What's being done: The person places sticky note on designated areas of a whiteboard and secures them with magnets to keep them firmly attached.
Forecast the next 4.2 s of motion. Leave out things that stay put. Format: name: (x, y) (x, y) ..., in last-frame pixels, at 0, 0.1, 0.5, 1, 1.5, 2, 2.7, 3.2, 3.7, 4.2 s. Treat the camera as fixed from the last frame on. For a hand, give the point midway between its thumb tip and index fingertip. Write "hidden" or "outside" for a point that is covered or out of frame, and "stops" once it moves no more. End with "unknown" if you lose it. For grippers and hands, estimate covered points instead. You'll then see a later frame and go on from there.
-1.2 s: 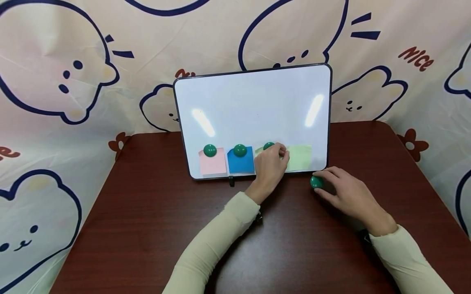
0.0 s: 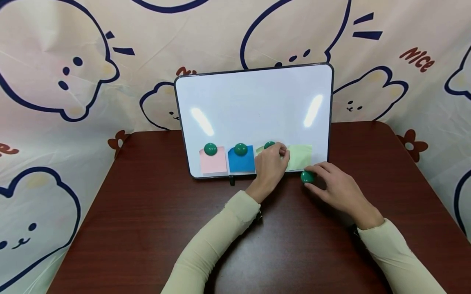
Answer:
round green magnet: (308, 176) (307, 177) (306, 173) (305, 169) (303, 164) (302, 160) (299, 155) (300, 152) stops
right hand: (301, 178) (301, 178) (300, 175) (299, 170) (297, 165) (296, 161) (293, 156) (295, 153) stops

